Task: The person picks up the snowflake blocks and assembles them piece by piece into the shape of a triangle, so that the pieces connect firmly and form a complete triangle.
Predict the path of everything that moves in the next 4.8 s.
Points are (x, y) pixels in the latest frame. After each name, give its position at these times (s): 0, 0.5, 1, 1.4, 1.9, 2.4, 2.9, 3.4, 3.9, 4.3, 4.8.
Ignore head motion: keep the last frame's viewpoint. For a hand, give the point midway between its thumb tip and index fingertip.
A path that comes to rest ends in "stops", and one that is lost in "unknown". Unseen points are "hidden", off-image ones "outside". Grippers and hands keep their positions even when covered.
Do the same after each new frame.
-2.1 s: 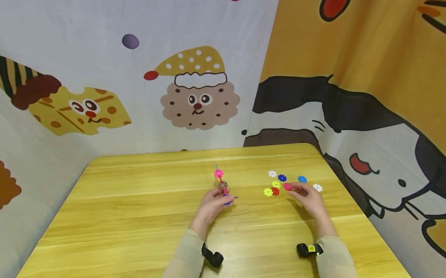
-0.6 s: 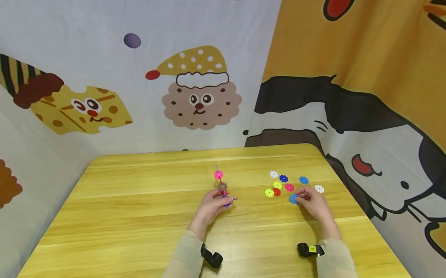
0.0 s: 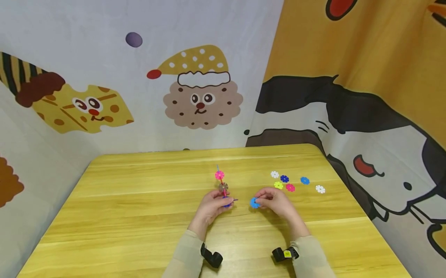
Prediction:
light blue snowflake block: (255, 203) (243, 200) (241, 202) (241, 203) (240, 202) (237, 198) (235, 199) (232, 199) stops
right hand: (258, 200) (244, 198) (242, 200) (243, 201) (241, 199) (239, 196) (247, 192) (295, 187) (320, 186) (322, 189) (321, 192)

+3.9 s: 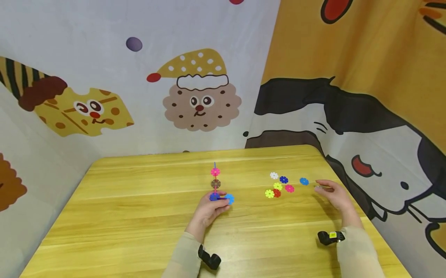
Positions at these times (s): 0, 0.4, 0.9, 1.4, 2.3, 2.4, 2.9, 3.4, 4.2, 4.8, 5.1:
white snowflake block: (319, 189) (319, 189) (316, 191) (289, 196) (241, 198) (241, 199) (239, 198) (240, 199) (237, 196) stops
right hand: (318, 186) (320, 189) (320, 193) (292, 195) (245, 199) (244, 200) (243, 201) (243, 202) (240, 198) (247, 197) (274, 187)

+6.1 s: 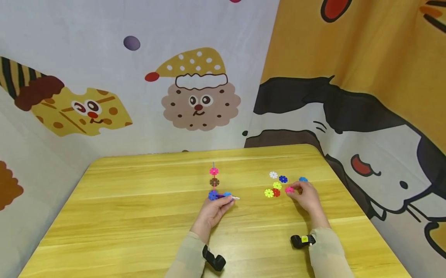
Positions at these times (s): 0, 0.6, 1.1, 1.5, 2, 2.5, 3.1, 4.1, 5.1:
pink snowflake block: (289, 190) (265, 195) (245, 200) (242, 200) (242, 199) (239, 197) (236, 197) stops
light blue snowflake block: (303, 179) (303, 179) (303, 179) (303, 179) (303, 179) (303, 179) (303, 179) (303, 181) (291, 190)
right hand: (292, 191) (268, 193) (248, 197) (244, 198) (243, 197) (242, 195) (272, 186) (306, 180) (297, 191)

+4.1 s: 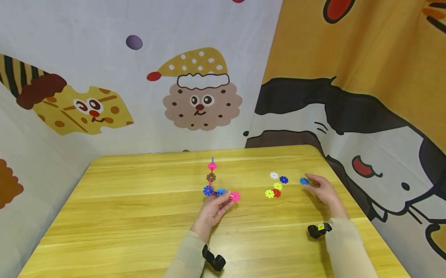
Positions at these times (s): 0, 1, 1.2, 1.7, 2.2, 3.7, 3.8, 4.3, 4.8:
multicolored snowflake block chain: (211, 178) (211, 178) (211, 178) (210, 178) (210, 178) (215, 188) (214, 190) (213, 198) (211, 204)
light blue snowflake block: (221, 192) (221, 193) (221, 193) (221, 192) (220, 192) (231, 199) (230, 200) (228, 208) (228, 211)
white snowflake block: (231, 195) (231, 195) (230, 195) (230, 195) (230, 195) (238, 197) (237, 199) (235, 206) (235, 207)
pink snowflake block: (236, 197) (235, 197) (235, 197) (235, 196) (234, 195) (245, 197) (244, 198) (242, 203) (240, 204)
light blue snowflake block: (304, 181) (292, 191) (281, 192) (252, 195) (244, 196) (252, 196) (251, 197) (249, 201) (247, 201)
left hand: (230, 195) (230, 194) (230, 195) (230, 195) (229, 194) (210, 183) stops
right hand: (307, 181) (298, 192) (286, 192) (257, 196) (249, 198) (256, 198) (256, 199) (251, 203) (250, 203)

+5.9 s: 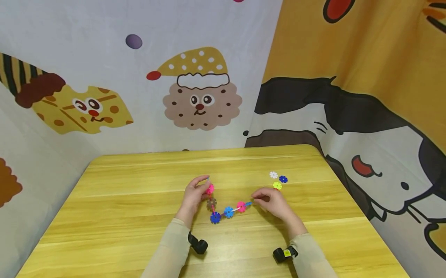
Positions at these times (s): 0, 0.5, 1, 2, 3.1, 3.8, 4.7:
red snowflake block: (277, 192) (277, 192) (276, 192) (241, 185) (224, 187) (228, 186) (228, 187)
right hand: (255, 200) (279, 192) (277, 194) (245, 186) (228, 186) (232, 185) (232, 186)

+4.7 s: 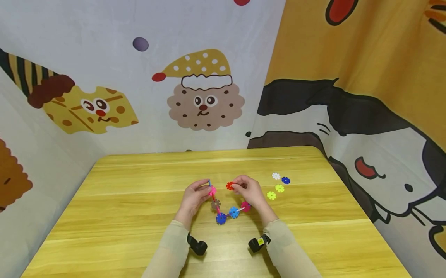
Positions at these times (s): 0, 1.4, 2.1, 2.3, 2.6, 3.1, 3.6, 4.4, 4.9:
pink snowflake block: (246, 207) hidden hidden hidden hidden hidden (242, 215) stops
red snowflake block: (230, 186) (213, 182) hidden hidden hidden (218, 180) stops
right hand: (234, 186) (210, 181) (212, 180) (212, 181) (213, 181) (209, 185) stops

